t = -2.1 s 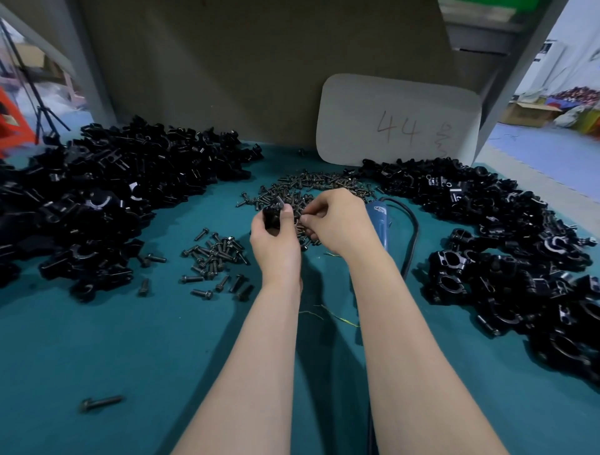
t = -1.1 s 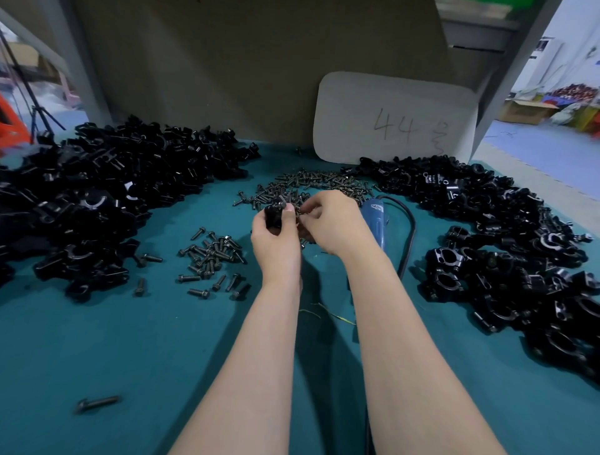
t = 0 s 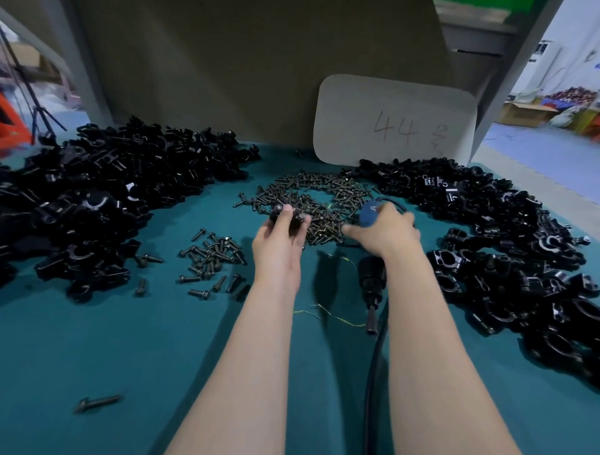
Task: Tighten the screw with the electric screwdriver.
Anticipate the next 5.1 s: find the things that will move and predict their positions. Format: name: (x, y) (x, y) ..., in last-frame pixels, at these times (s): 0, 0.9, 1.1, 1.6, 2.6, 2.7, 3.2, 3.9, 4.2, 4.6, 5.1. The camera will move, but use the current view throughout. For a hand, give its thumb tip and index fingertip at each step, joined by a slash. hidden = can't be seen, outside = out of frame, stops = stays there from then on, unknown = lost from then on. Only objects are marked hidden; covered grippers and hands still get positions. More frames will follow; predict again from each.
blue electric screwdriver: (372, 253) (395, 211) (398, 208) (406, 215) (411, 197) (409, 197) (407, 203) (403, 202) (401, 191) (401, 184) (411, 182)
black ring clamp assembly: (289, 219) (277, 221) (277, 226) (279, 230) (279, 232) (278, 232) (279, 232) (279, 232) (278, 233) (276, 232) (286, 233)
left hand: (290, 208)/(292, 213) (290, 208)/(291, 215) (289, 213)/(282, 223) (290, 222)/(284, 231) (290, 223)/(278, 231) (290, 223)/(278, 230) (292, 224)/(280, 234) (292, 226)/(279, 234) (289, 227)/(278, 234) (287, 226)/(281, 234) (299, 227)/(292, 238)
right hand: (342, 224)/(381, 210) (412, 172)/(395, 186) (430, 174)/(412, 186) (433, 179)/(419, 201) (424, 170)/(426, 188) (424, 172)/(425, 187) (424, 176)/(424, 191) (421, 176)/(422, 191) (416, 166)/(421, 176) (412, 157)/(409, 160) (425, 153)/(417, 152)

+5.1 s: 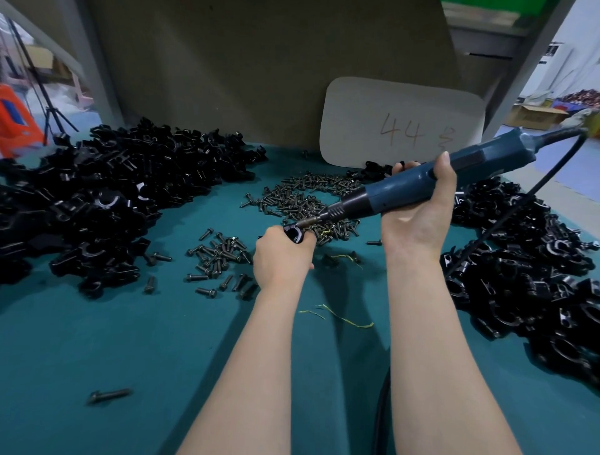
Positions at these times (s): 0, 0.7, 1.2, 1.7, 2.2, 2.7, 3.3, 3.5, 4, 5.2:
blue electric screwdriver: (417, 185) (421, 183) (424, 191) (420, 185) (415, 183) (432, 179) (421, 181) (411, 180) (402, 159) (396, 146)
black ring clamp assembly: (292, 234) (299, 233) (296, 229) (295, 233) (295, 239) (273, 218) (272, 221) (271, 222) (266, 223) (264, 225)
left hand: (305, 228)/(298, 239) (312, 235)/(297, 247) (310, 223)/(295, 236) (307, 228)/(302, 242) (306, 239)/(295, 253) (285, 211)/(283, 221) (283, 209)/(286, 217) (281, 209)/(282, 217) (276, 213)/(279, 221) (271, 212)/(277, 221)
right hand: (432, 156)/(423, 155) (435, 154)/(428, 154) (444, 159)/(444, 167) (432, 161)/(438, 159) (434, 151)/(423, 149) (462, 147)/(444, 145) (437, 146)/(439, 154) (425, 147)/(430, 152) (390, 134)/(412, 128) (366, 125)/(394, 117)

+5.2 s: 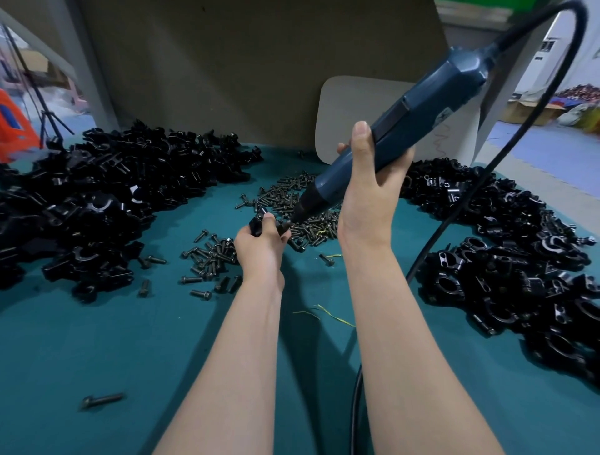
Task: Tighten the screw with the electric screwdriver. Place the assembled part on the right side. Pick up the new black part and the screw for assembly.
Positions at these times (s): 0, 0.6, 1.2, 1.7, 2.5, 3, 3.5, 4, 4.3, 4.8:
blue electric screwdriver: (384, 145) (415, 153) (357, 257) stops
black ring clamp assembly: (260, 226) (288, 231) (303, 211) (448, 227) (437, 251) (431, 266) stops
black clamp half with stem: hidden hidden hidden hidden hidden hidden (201, 181) (244, 171) (319, 166) (387, 173)
left hand: (265, 213)/(271, 222) (302, 231)/(299, 230) (316, 211)/(297, 192) (463, 231)/(469, 227) (378, 203)/(392, 195) (157, 185)/(161, 180) (164, 189)/(165, 185) (204, 189)/(190, 160) (324, 167)/(324, 159) (399, 168)/(401, 176)
right hand: (356, 125)/(384, 116) (418, 105)/(394, 119) (344, 226)/(366, 196) (478, 208)/(466, 214) (448, 194)/(443, 180) (205, 202)/(193, 194) (189, 199)/(196, 184) (230, 167)/(233, 164) (335, 144)/(332, 151) (422, 199)/(444, 190)

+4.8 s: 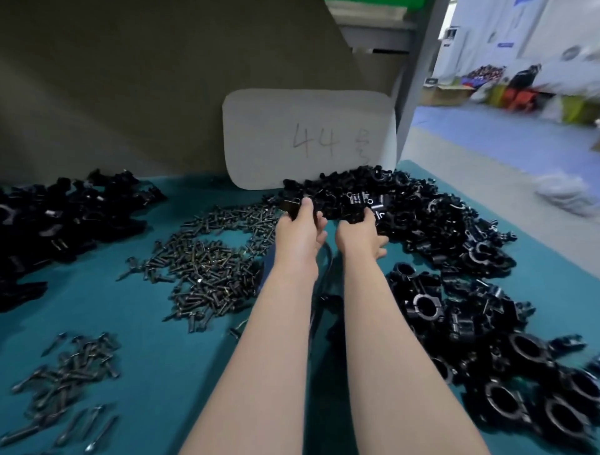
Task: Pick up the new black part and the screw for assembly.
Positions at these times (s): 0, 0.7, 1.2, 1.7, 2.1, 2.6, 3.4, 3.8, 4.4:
black clamp half with stem: (296, 207) (302, 212) (298, 215) (203, 253) (183, 298) (186, 296) (184, 299) (166, 299) (144, 302)
black clamp cap: hidden (348, 222) (357, 220) (252, 236) (191, 291) (193, 289) (190, 292) (161, 304) (152, 289)
left hand: (308, 200)/(312, 209) (311, 208)/(315, 205) (306, 213)/(305, 208) (207, 245)/(208, 237) (210, 301)/(199, 275) (202, 288)/(198, 272) (202, 288)/(203, 286) (158, 281)/(162, 282) (166, 282)/(164, 287)
right hand: (345, 224)/(367, 209) (341, 231)/(354, 217) (352, 220)/(366, 221) (265, 238)/(253, 217) (200, 278)/(177, 273) (196, 280)/(189, 268) (197, 278)/(193, 266) (216, 313)/(213, 295) (219, 285)/(202, 287)

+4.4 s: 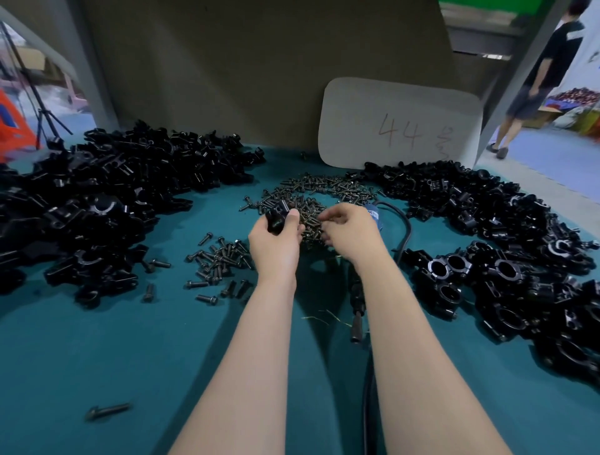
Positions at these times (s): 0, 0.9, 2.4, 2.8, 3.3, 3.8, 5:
black clamp half with stem: (276, 220) (299, 227) (296, 226) (285, 226) (294, 225) (293, 221) (278, 222)
black clamp cap: (282, 212) (306, 225) (303, 224) (291, 223) (290, 226) (286, 214) (283, 216)
metal screw: (322, 222) (308, 216) (304, 213) hidden hidden hidden hidden
metal screw: hidden hidden hidden hidden (315, 233) (311, 223) (301, 225)
left hand: (292, 209)/(292, 212) (312, 218)/(303, 231) (306, 217)/(299, 227) (300, 214)/(298, 221) (295, 210)/(298, 215) (306, 212)/(302, 211) (299, 214)/(296, 214)
right hand: (327, 222)/(316, 220) (313, 208)/(306, 206) (306, 197)/(310, 208) (323, 212)/(330, 228) (320, 239)/(318, 243) (316, 214)/(312, 218) (302, 218)/(309, 239)

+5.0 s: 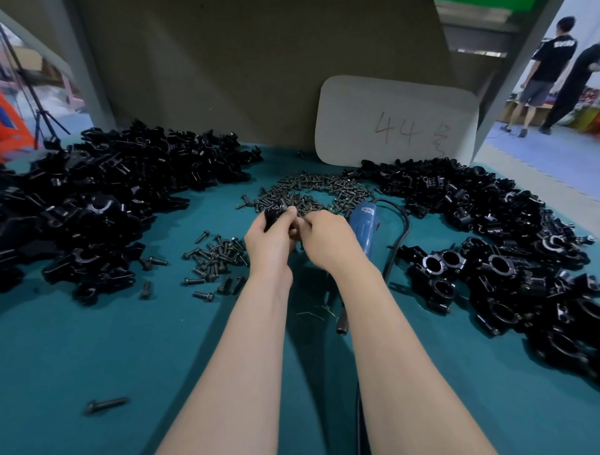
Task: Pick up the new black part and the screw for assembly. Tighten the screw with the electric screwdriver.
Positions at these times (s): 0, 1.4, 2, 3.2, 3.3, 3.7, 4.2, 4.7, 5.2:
blue electric screwdriver: (360, 242) (400, 210) (401, 216) (401, 211) (401, 211) (397, 212) (394, 209) (393, 201) (405, 200)
black clamp cap: (278, 214) (277, 220) (285, 226) (287, 227) (286, 227) (286, 227) (287, 227) (282, 230) (270, 213)
left hand: (295, 211)/(292, 211) (281, 214)/(276, 217) (290, 223)/(280, 232) (291, 226)/(280, 233) (291, 226)/(279, 233) (289, 227)/(278, 234) (290, 226)/(278, 232) (291, 231)/(278, 243) (280, 214)/(280, 222)
right hand: (298, 215)/(305, 236) (424, 170)/(409, 185) (448, 187)/(422, 202) (436, 189)/(413, 201) (434, 189)/(411, 202) (430, 191)/(409, 203) (429, 187)/(409, 197) (433, 176)/(411, 175) (445, 175)/(422, 175)

